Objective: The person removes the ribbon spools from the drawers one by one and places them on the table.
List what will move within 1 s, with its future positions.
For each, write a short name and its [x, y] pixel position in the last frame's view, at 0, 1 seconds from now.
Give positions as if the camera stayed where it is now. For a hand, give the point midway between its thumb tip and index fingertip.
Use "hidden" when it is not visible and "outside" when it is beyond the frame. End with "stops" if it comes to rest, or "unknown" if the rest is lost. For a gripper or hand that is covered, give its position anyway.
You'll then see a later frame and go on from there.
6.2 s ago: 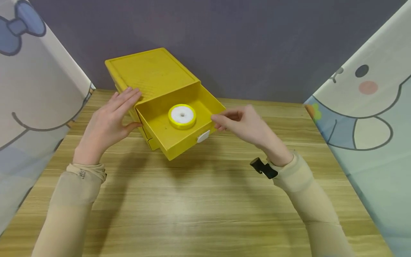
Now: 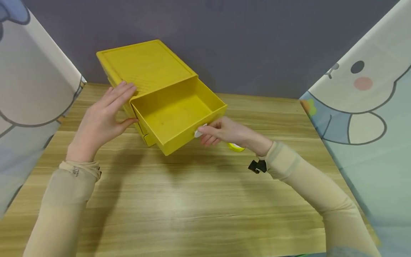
yellow plastic drawer with white handle: [180, 117] [173, 105]
right hand: [198, 135] [176, 111]

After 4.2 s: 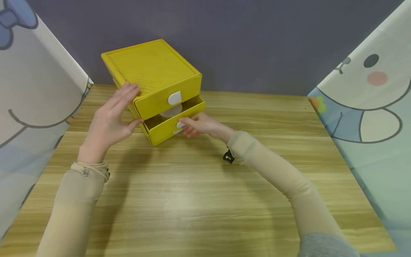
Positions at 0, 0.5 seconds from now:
right hand: [179, 125] [185, 132]

